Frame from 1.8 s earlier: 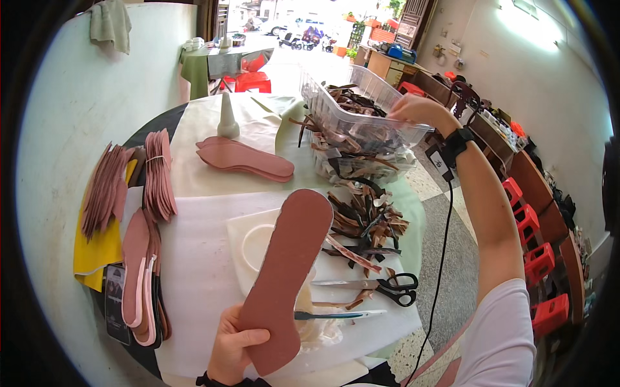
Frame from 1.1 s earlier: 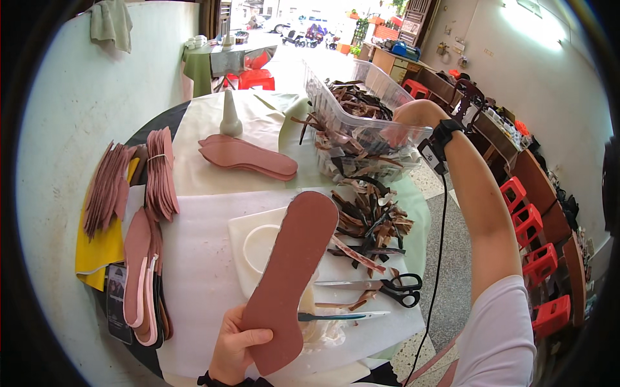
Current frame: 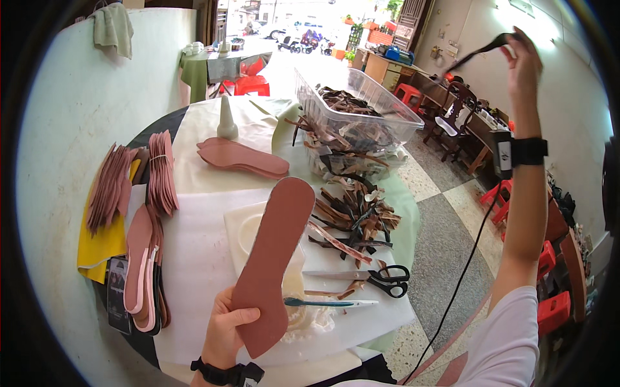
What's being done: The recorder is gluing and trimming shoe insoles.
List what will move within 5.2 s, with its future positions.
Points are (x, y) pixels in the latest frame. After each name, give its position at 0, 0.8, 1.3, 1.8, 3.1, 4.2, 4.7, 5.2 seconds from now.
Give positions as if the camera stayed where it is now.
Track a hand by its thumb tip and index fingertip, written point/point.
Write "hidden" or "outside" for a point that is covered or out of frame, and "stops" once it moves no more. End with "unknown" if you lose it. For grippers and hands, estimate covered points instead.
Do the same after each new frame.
reddish-brown insole: (272, 261) (327, 315) (364, 343) (358, 357) (358, 363) (358, 364) (372, 357) (388, 349)
black edging strip: (478, 51) (409, 350) (386, 356) (377, 361) (367, 360) (374, 359) (373, 355) (389, 354)
left hand: (255, 313)/(260, 288) (310, 344)/(299, 303) (340, 370)/(340, 343) (341, 373)/(347, 364) (339, 377)/(352, 367) (338, 378)/(348, 366) (347, 379)/(359, 355) (345, 377)/(364, 361)
right hand: (511, 36)/(512, 26) (415, 338)/(412, 332) (389, 356)/(389, 351) (382, 355)/(381, 356) (379, 355)/(376, 357) (384, 361)/(383, 358) (394, 355)/(385, 351) (408, 348)/(413, 344)

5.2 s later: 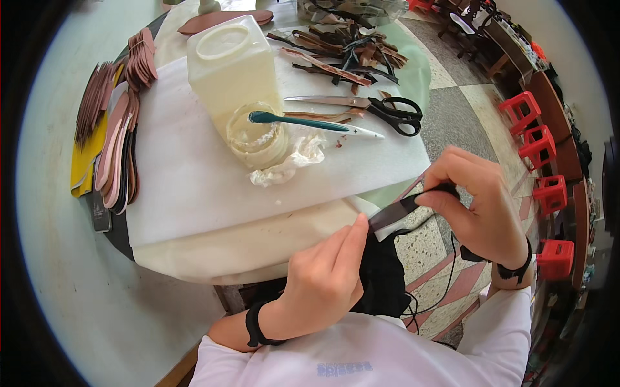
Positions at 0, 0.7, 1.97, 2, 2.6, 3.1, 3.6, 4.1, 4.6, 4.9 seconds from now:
reddish-brown insole: (399, 199) hidden hidden hidden (381, 231) (375, 233) (362, 249) (355, 245) (354, 254) (357, 259)
black edging strip: (402, 206) (397, 195) (384, 236) (386, 235) (385, 234) (389, 235) (415, 240) (419, 236) (420, 246) (432, 241)
left hand: (341, 248)/(365, 215) (336, 247)/(357, 219) (356, 247)/(366, 224) (362, 244)/(374, 222) (359, 241)/(372, 222) (347, 263)/(359, 235) (334, 272)/(341, 252) (327, 265)/(334, 249) (330, 271)/(334, 259) (326, 277)/(338, 264)
right hand: (428, 197)/(436, 189) (414, 184)/(425, 172) (415, 229)/(424, 223) (411, 232)/(421, 225) (405, 233)/(414, 227) (420, 241)/(413, 223) (441, 251)/(449, 228) (441, 246)/(439, 235) (447, 244)/(453, 237) (451, 229)/(450, 228)

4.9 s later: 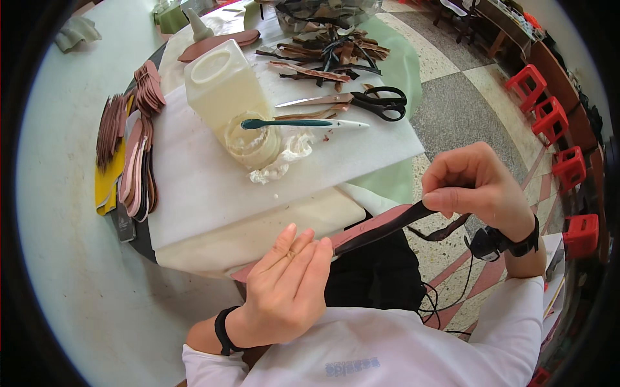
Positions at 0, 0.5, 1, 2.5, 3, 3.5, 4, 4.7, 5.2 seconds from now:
reddish-brown insole: (342, 238) (337, 258) (319, 251) (286, 223) (284, 222) (287, 218) (290, 217) (299, 214) (303, 212)
black edging strip: (412, 214) (402, 218) (378, 203) (273, 140) (270, 136) (272, 133) (275, 130) (293, 129) (292, 129)
left hand: (315, 257)/(322, 242) (309, 261)/(317, 252) (288, 265)/(290, 255) (269, 236)/(265, 218) (266, 233)/(263, 215) (268, 228)/(266, 212) (269, 223)/(269, 210) (281, 226)/(279, 211) (286, 222)/(288, 206)
right hand: (430, 199)/(431, 199) (416, 203)/(415, 199) (396, 177)/(395, 190) (332, 222)/(302, 194) (333, 230)/(303, 202) (333, 237)/(307, 212) (333, 242)/(314, 226) (322, 236)/(324, 236) (324, 236)/(333, 239)

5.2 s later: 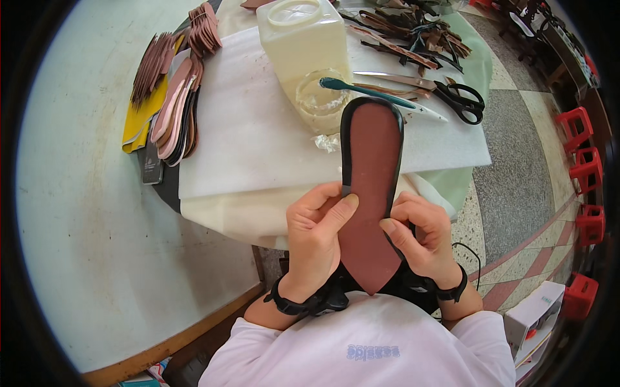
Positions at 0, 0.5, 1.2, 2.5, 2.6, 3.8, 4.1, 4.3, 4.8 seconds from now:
reddish-brown insole: (370, 193) (377, 196) (377, 197) (373, 203) (373, 203) (390, 216) (397, 221) stops
black edging strip: (380, 101) (389, 107) (386, 114) (378, 131) (378, 132) (409, 158) (413, 165) (409, 172) (427, 158)
left hand: (350, 200)/(356, 183) (361, 199)/(372, 184) (380, 218)/(376, 192) (384, 223)/(382, 194) (384, 223)/(383, 194) (395, 236)/(397, 214) (399, 241)/(405, 220) (401, 242)/(407, 218) (399, 241)/(401, 215)
right hand: (385, 224)/(392, 229) (390, 218)/(398, 222) (390, 215)/(408, 201) (386, 212)/(392, 202) (386, 212)/(392, 201) (419, 175)/(414, 179) (424, 167)/(420, 168) (417, 169)/(414, 170) (473, 196)/(461, 173)

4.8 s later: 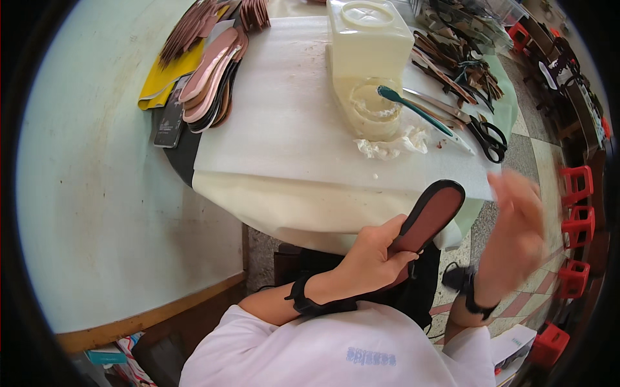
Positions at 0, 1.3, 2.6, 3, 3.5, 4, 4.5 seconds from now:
reddish-brown insole: (417, 235) (422, 227) (293, 187) (293, 186) (313, 191) (365, 197) (376, 204)
black edging strip: (453, 184) (455, 180) (277, 120) (279, 119) (299, 111) (367, 114) (368, 115)
crumpled white tissue: (392, 147) (392, 147) (381, 146) (400, 151) (405, 143) (410, 147) (410, 147)
left hand: (412, 255)/(419, 231) (414, 251)/(419, 227) (312, 207)/(303, 183) (314, 210)/(306, 187) (329, 205)/(322, 183) (384, 218)/(379, 187) (377, 200)/(378, 176)

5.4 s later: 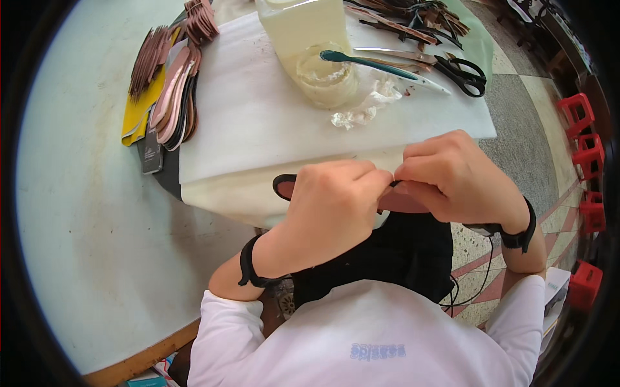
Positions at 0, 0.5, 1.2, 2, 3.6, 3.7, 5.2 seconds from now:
reddish-brown insole: (390, 201) (399, 191) (498, 231) (490, 100) (468, 84) (466, 84) (491, 103)
black edging strip: (393, 183) (406, 167) (462, 168) (457, 54) (438, 60) (437, 59) (467, 70)
black-handled scissors: (437, 62) (437, 62) (437, 62) (437, 62) (425, 58) (425, 58) (488, 141)
left hand: (372, 190)/(381, 185) (371, 179)/(374, 176) (458, 210)/(457, 213) (459, 102)/(463, 102) (445, 92)/(448, 91) (444, 92)/(447, 91) (456, 96)/(440, 58)
right hand: (412, 187)/(420, 184) (456, 160)/(444, 141) (453, 131)/(449, 122) (457, 21)/(444, 17) (500, 88)/(482, 66) (505, 87)/(486, 66) (554, 177)/(519, 199)

